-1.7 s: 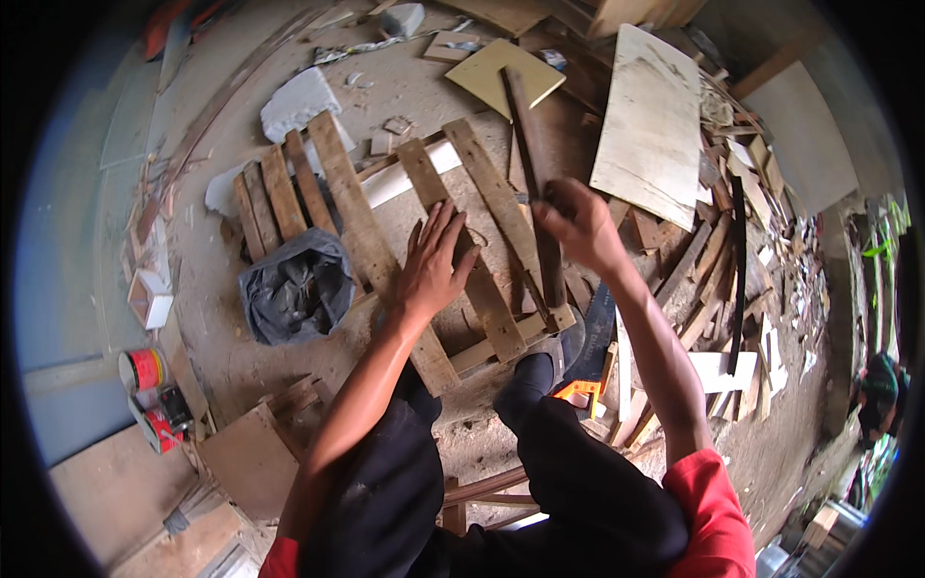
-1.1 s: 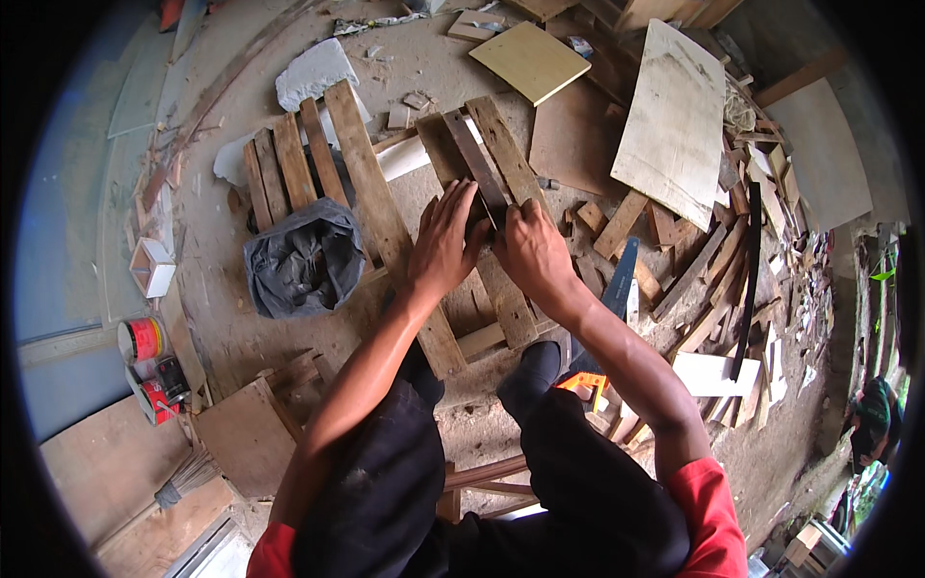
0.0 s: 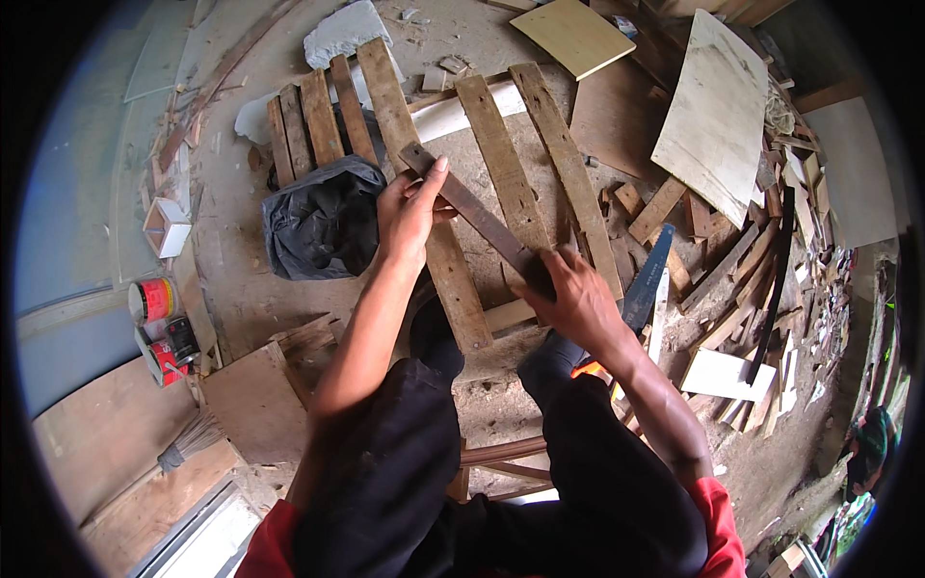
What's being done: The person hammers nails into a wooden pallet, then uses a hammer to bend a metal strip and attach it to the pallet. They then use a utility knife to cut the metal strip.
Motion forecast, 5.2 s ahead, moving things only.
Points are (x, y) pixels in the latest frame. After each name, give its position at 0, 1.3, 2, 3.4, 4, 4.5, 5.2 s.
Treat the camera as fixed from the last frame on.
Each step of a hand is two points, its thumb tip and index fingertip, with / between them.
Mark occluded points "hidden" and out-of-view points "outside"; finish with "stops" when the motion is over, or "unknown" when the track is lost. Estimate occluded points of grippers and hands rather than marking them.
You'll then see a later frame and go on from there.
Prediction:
short brown wooden slat: (478, 217) (462, 178) (468, 208) (667, 223) (667, 231) stops
long black wooden strip: (778, 282) (778, 282) (778, 282) (778, 282) (774, 270) (773, 273) (874, 299)
left hand: (446, 162)/(446, 168) (452, 122)/(414, 92) (462, 130)/(425, 96) (577, 203)/(580, 151) (626, 228)/(635, 194) (643, 229)/(651, 202) (832, 181)/(768, 139)
right hand: (523, 290)/(539, 249) (478, 254)/(505, 256) (485, 259)/(520, 260) (658, 262)/(663, 259) (743, 335)/(766, 337) (738, 321)/(737, 328) (834, 384)/(800, 353)

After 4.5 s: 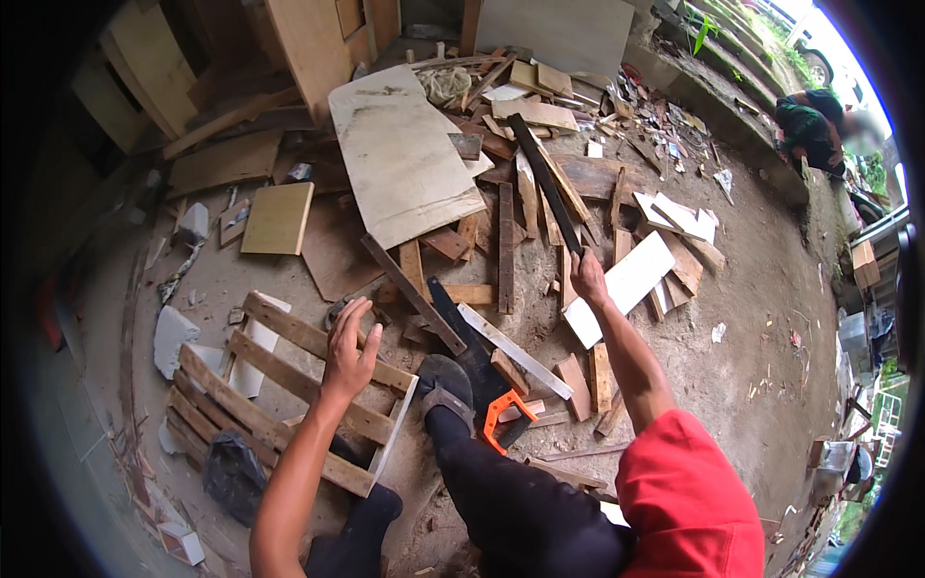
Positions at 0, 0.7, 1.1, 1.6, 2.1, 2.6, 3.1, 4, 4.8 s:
long black wooden strip: (549, 192) (425, 186) (375, 414) (325, 491) (337, 487) (347, 490) (292, 499) (270, 432) (270, 423)
left hand: (374, 329)/(365, 305) (239, 279)/(269, 258) (195, 279)/(250, 273) (243, 420)/(271, 385) (286, 460)/(300, 443) (334, 470)/(319, 453) (237, 501)/(216, 463) (300, 439)/(299, 431) (355, 437)/(330, 432)
right hand: (573, 252)/(582, 255) (539, 264)/(472, 300) (544, 483)/(473, 493) (389, 531)/(370, 495) (421, 430)/(415, 412) (539, 355)/(548, 353) (455, 447)/(449, 402) (351, 449)/(377, 459) (386, 451)/(384, 437)

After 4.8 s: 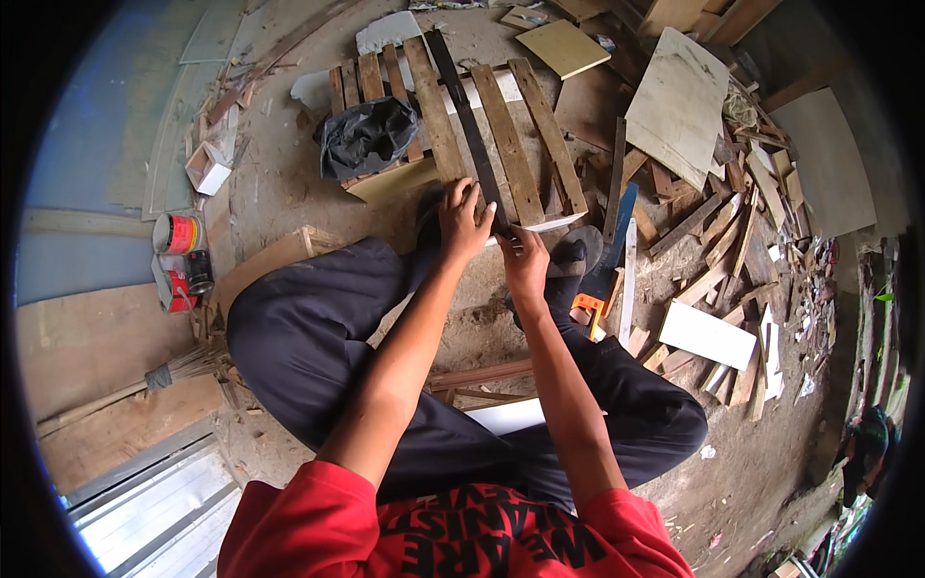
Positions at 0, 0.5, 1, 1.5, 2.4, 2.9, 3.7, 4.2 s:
long black wooden strip: (470, 127) (467, 123) (472, 128) (474, 127) (471, 131) (471, 130) (475, 136) (485, 156)
left hand: (493, 207)/(479, 186) (492, 201)/(478, 181) (491, 203)/(479, 182) (489, 201)/(485, 182) (489, 177)/(482, 182) (504, 197)/(488, 184) (474, 158)/(462, 167) (479, 200)/(509, 172)
right hand: (502, 237)/(513, 228) (498, 231)/(508, 226) (501, 235)/(512, 229) (501, 236)/(500, 248) (492, 239)/(510, 229) (510, 231)/(509, 236) (506, 225)/(491, 240) (525, 247)/(505, 260)

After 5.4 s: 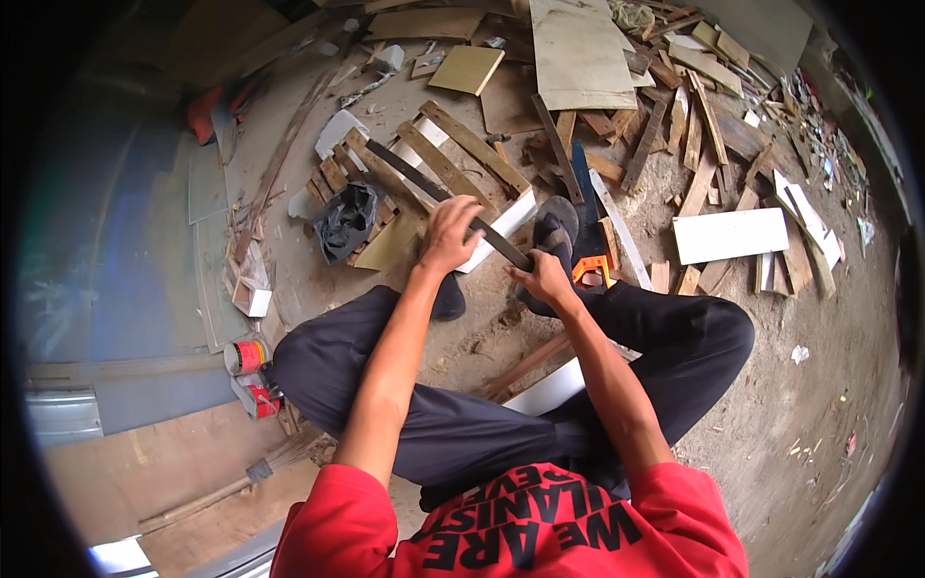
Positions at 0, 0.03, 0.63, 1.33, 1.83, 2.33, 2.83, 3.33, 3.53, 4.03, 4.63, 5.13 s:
long black wooden strip: (449, 202) (448, 198) (428, 212) (445, 196) (384, 177) (399, 182) (388, 165) (423, 150) (439, 162) (449, 196) (466, 196) (390, 153)
hand saw with orange handle: (587, 224) (587, 224) (587, 224) (577, 222) (596, 206) (608, 202) stops
claw hammer with wooden handle: (500, 150) (500, 150) (500, 150) (500, 150) (500, 150) (500, 150) (503, 129) (487, 126) (483, 163) (487, 214) (507, 216) (424, 116)
left hand: (481, 232)/(480, 207) (469, 228)/(462, 206) (422, 198)/(445, 210) (479, 222)/(472, 230) (415, 201)/(405, 207) (428, 234)/(424, 238) (417, 201)/(413, 207) (455, 201)/(444, 208) (474, 220)/(463, 225) (485, 268)/(471, 268) (471, 286)/(459, 284) (424, 196)/(413, 202)
right hand: (507, 270)/(527, 265) (507, 269)/(527, 265) (535, 234)/(539, 233) (592, 260)/(601, 258) (621, 223)/(631, 212) (506, 162)/(512, 163) (503, 149)/(518, 149) (523, 174)/(530, 142) (528, 219)/(529, 177) (554, 270)/(545, 217) (592, 259)/(575, 210) (482, 170)/(495, 144)

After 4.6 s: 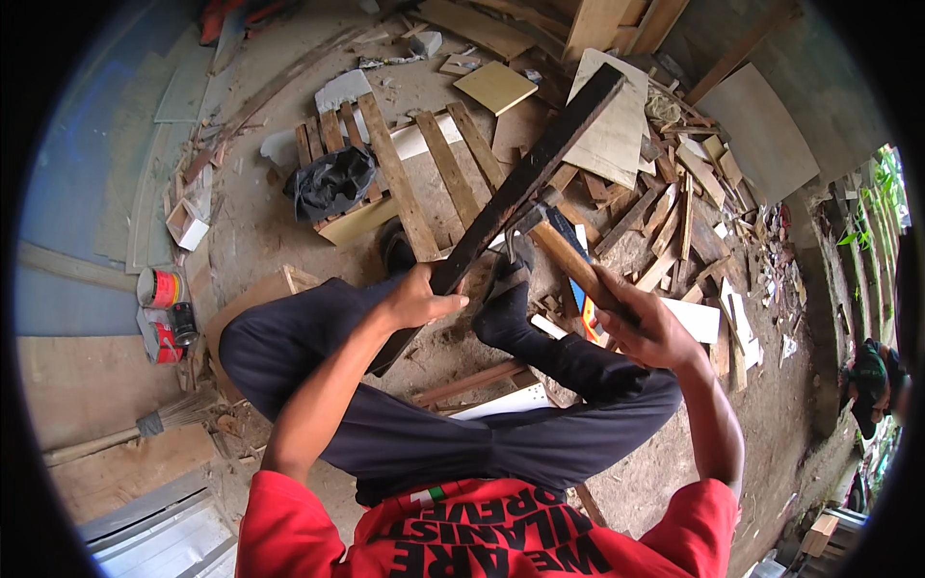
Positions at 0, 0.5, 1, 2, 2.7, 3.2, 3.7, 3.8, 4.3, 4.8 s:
long black wooden strip: (496, 217) (445, 143) (426, 110) (377, 139) (341, 219) (364, 187) (297, 245) (321, 248) (320, 290) (298, 292)
claw hammer with wooden handle: (568, 260) (538, 143) (481, 108) (508, 136) (434, 218) (473, 238) (377, 244) (365, 245) (351, 313) (306, 309)
left hand: (468, 301)/(456, 296) (460, 200)/(445, 200) (398, 201)/(387, 199) (378, 252)/(364, 243) (231, 180)/(285, 169) (371, 161)/(385, 161) (194, 276)/(250, 193) (248, 281)/(301, 223) (268, 308)/(302, 279) (251, 312)/(285, 283)
right hand: (602, 316)/(597, 270) (546, 207)/(551, 186) (512, 176)/(511, 165) (578, 229)/(560, 195) (505, 248)/(508, 224) (526, 254)/(546, 268) (444, 274)/(459, 284) (416, 276)/(433, 282) (387, 328)/(407, 317) (346, 339)/(373, 333)

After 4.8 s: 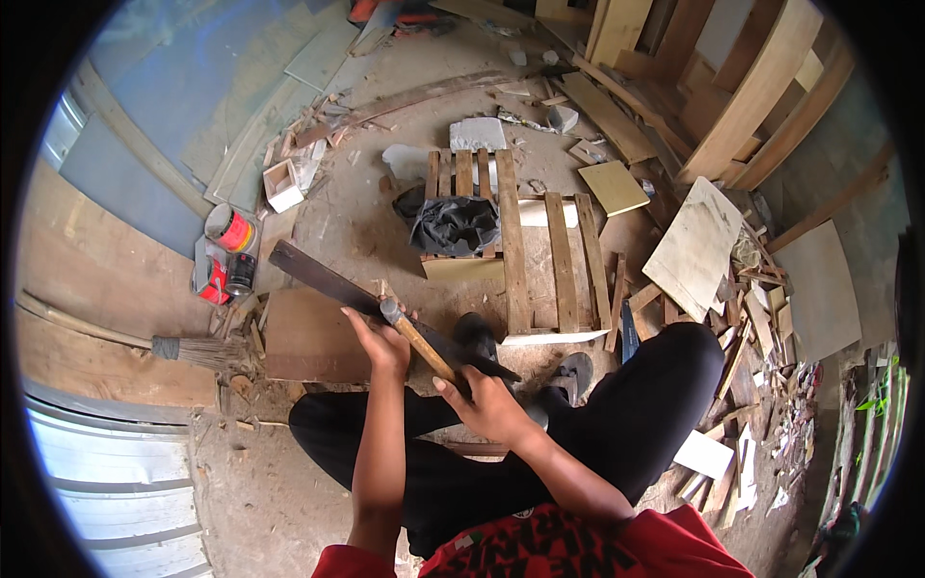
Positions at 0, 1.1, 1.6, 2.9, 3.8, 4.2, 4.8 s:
long black wooden strip: (393, 315) (424, 240) (421, 228) (419, 277) (469, 286) (476, 250) (485, 214)
claw hammer with wooden handle: (422, 345) (497, 305) (498, 254) (477, 272) (532, 332) (528, 331) (526, 323)
left hand: (340, 312)/(383, 301) (379, 296)/(387, 330) (437, 323)/(407, 314) (431, 354)/(416, 352) (414, 360)/(393, 350) (419, 352)/(401, 341) (425, 345)/(434, 376)
right hand: (441, 385)/(460, 385) (531, 345)/(543, 368) (505, 295)/(518, 318) (506, 292)/(501, 321) (569, 331)/(578, 305) (572, 359)/(578, 357) (569, 360)/(561, 363)

